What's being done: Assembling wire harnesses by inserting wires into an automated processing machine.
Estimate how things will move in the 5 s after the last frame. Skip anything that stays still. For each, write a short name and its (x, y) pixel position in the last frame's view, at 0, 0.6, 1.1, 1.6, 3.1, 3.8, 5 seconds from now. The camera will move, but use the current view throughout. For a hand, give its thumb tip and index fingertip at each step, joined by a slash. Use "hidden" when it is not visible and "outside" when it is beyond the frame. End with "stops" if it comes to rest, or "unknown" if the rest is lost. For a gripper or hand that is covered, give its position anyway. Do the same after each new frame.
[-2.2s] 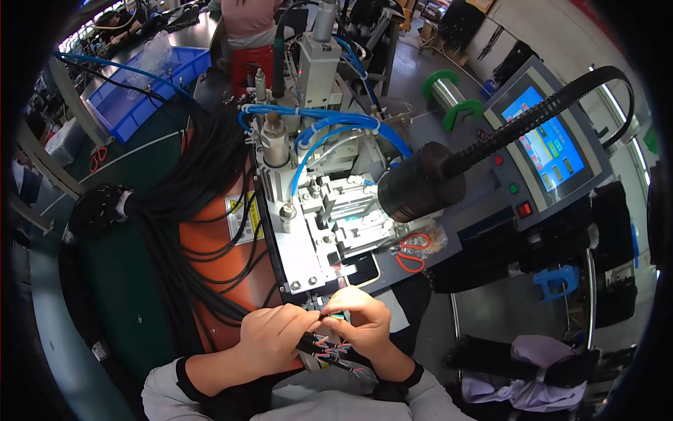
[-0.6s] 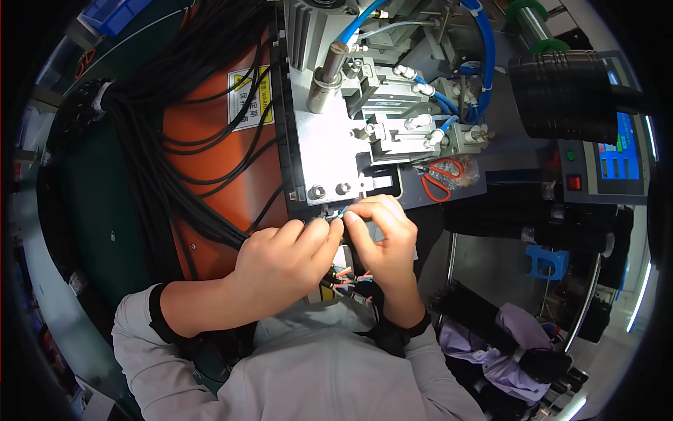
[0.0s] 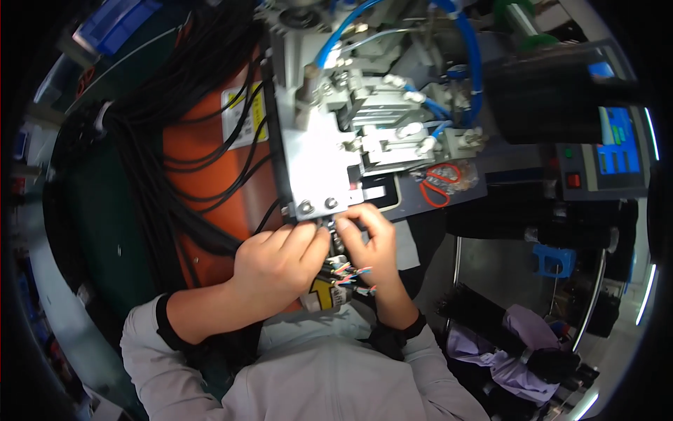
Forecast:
bunch of black cables with stripped colored wire ends: (208, 235) (189, 232) (209, 226) (228, 249) (212, 233) (174, 214) (202, 226)
left hand: (304, 250)/(322, 230) (294, 249)/(294, 237) (306, 250)/(320, 221) (130, 241)/(118, 231) unknown
right hand: (334, 224)/(340, 225) (322, 258)/(323, 245) (308, 273)/(320, 256) (297, 286)/(303, 277) (278, 274)/(285, 257) (296, 273)/(292, 263) (333, 245)/(344, 236)

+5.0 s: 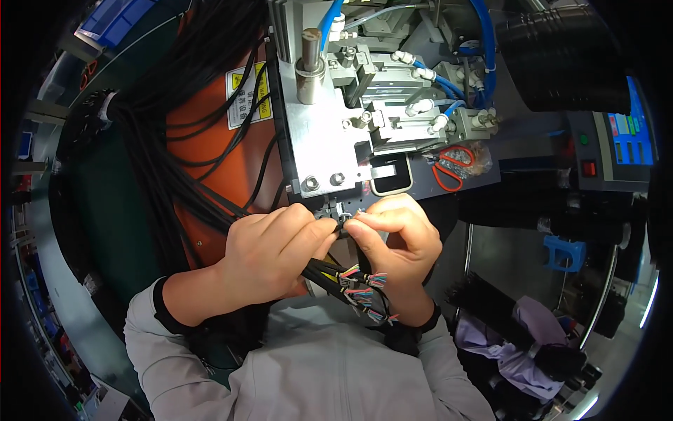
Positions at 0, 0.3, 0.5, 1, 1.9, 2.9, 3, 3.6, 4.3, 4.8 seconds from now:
bunch of black cables with stripped colored wire ends: (205, 206) (205, 209) (206, 210) (207, 211) (218, 221) (217, 217) (214, 218) (201, 208) (208, 207) (213, 211)
left hand: (318, 245)/(326, 222) (315, 240)/(324, 225) (317, 242)/(329, 226) (316, 248)/(330, 223) (314, 240)/(331, 215) (299, 230)/(303, 212) (300, 233)/(304, 215) (329, 242)/(350, 218) (327, 244)/(323, 233) (320, 238)/(336, 226)
right hand: (343, 227)/(356, 217) (346, 232)/(361, 223) (342, 231)/(358, 227) (342, 235)/(361, 231) (353, 208)/(357, 212) (352, 196)/(357, 197) (352, 206)/(356, 205) (354, 240)/(363, 228) (344, 230)/(356, 218) (356, 231)/(363, 226)

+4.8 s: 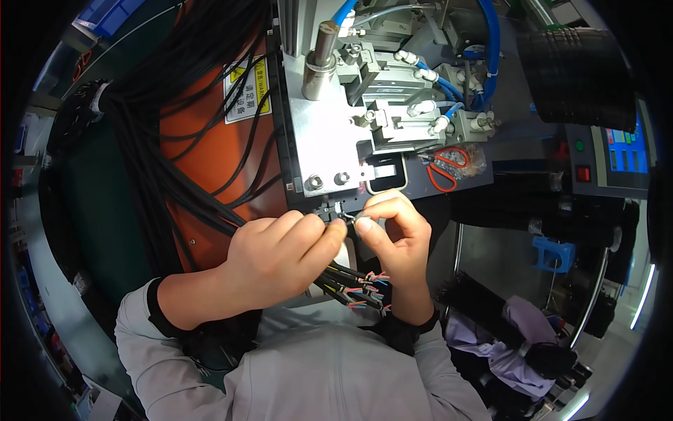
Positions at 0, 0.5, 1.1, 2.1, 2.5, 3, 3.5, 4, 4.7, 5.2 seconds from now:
bunch of black cables with stripped colored wire ends: (207, 209) (209, 218) (207, 208) (187, 203) (199, 205) (202, 206) (205, 207) (207, 215) (214, 221) (212, 222)
left hand: (316, 238)/(334, 226) (311, 242)/(323, 218) (315, 233)/(318, 219) (325, 243)/(328, 223) (322, 243)/(319, 235) (311, 250)/(323, 232) (311, 247)/(328, 226) (313, 246)/(340, 220) (315, 236)/(327, 214) (314, 240)/(324, 217)
right hand: (353, 230)/(360, 226) (348, 211)/(353, 214) (342, 205)/(347, 202) (350, 221)/(367, 202) (345, 228)/(352, 214) (350, 224)/(366, 220) (354, 226)/(367, 224) (360, 216)/(361, 214) (350, 211)/(353, 211) (350, 211)/(352, 212)

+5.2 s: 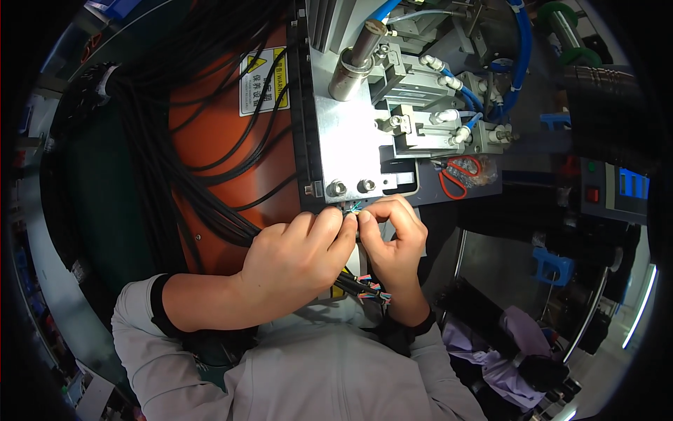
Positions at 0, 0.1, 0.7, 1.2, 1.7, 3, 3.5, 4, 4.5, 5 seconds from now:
bunch of black cables with stripped colored wire ends: (221, 216) (221, 215) (223, 215) (220, 212) (220, 214) (222, 212) (222, 211) (217, 209) (209, 200) (206, 198)
left hand: (326, 241)/(338, 218) (327, 240)/(340, 218) (326, 239)/(353, 217) (329, 236)/(340, 214) (329, 235)/(335, 220) (327, 236)/(346, 214) (328, 235)/(346, 214) (321, 233)/(329, 219) (320, 244)/(335, 222) (340, 250)/(355, 229)
right hand: (364, 213)/(367, 214) (363, 212)/(366, 213) (369, 209)/(373, 210) (364, 206)/(367, 208) (364, 208)/(368, 205) (364, 208)/(368, 202) (365, 211)/(370, 203) (361, 208)/(362, 206) (353, 275)/(349, 259) (348, 247)/(362, 234)

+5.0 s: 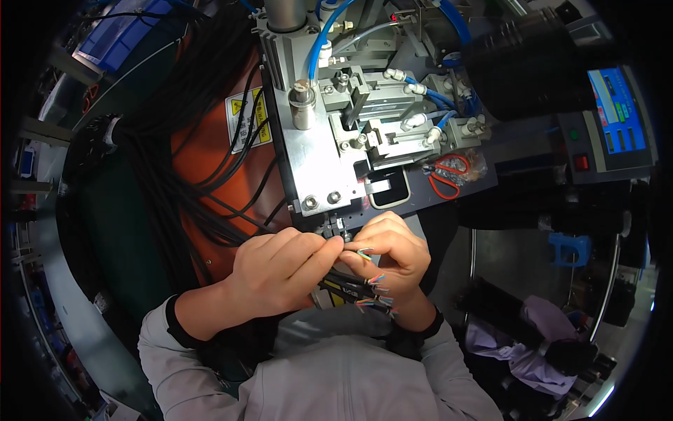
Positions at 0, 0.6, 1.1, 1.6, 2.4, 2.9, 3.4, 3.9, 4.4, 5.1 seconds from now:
bunch of black cables with stripped colored wire ends: (210, 225) (216, 227) (220, 229) (224, 231) (225, 235) (217, 230) (216, 221) (207, 229) (211, 221) (217, 231)
left hand: (331, 260)/(339, 238) (325, 254)/(327, 241) (325, 262)/(341, 238) (325, 259)/(347, 246) (323, 249)/(330, 231) (307, 254)/(315, 230) (333, 262)/(348, 235) (329, 265)/(337, 244) (332, 255)/(335, 243) (320, 261)/(339, 235)
right hand: (339, 256)/(348, 243) (342, 237)/(353, 234) (357, 239)/(363, 233) (359, 240)/(365, 242) (352, 220)/(357, 224) (351, 219)/(358, 212) (359, 250)/(367, 240) (349, 252)/(362, 235) (346, 240)/(355, 230) (364, 242)/(372, 242)

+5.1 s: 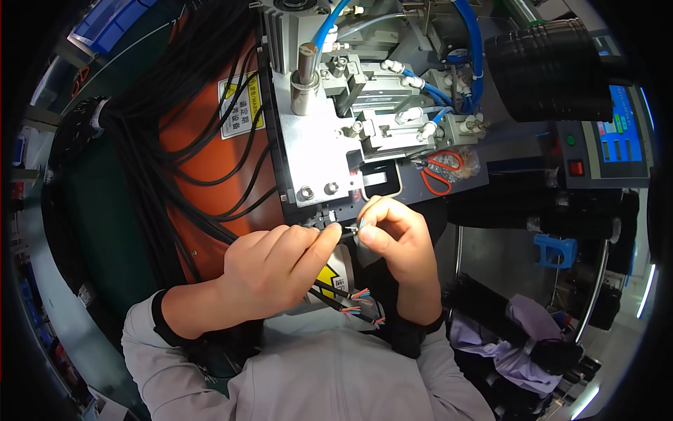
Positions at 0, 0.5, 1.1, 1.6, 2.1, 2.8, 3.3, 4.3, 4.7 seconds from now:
left hand: (309, 254)/(330, 227) (308, 242)/(329, 223) (309, 238)/(318, 219) (286, 247)/(296, 224) (315, 252)/(319, 238) (319, 255)/(320, 239) (316, 254)/(322, 238) (308, 244)/(328, 221) (312, 240)/(323, 223)
right hand: (356, 235)/(364, 235) (344, 214)/(350, 216) (335, 213)/(341, 213) (342, 226)/(348, 219) (325, 254)/(336, 237) (334, 235)/(348, 229) (338, 234)/(354, 232) (345, 219)/(348, 216) (342, 214)/(348, 215)

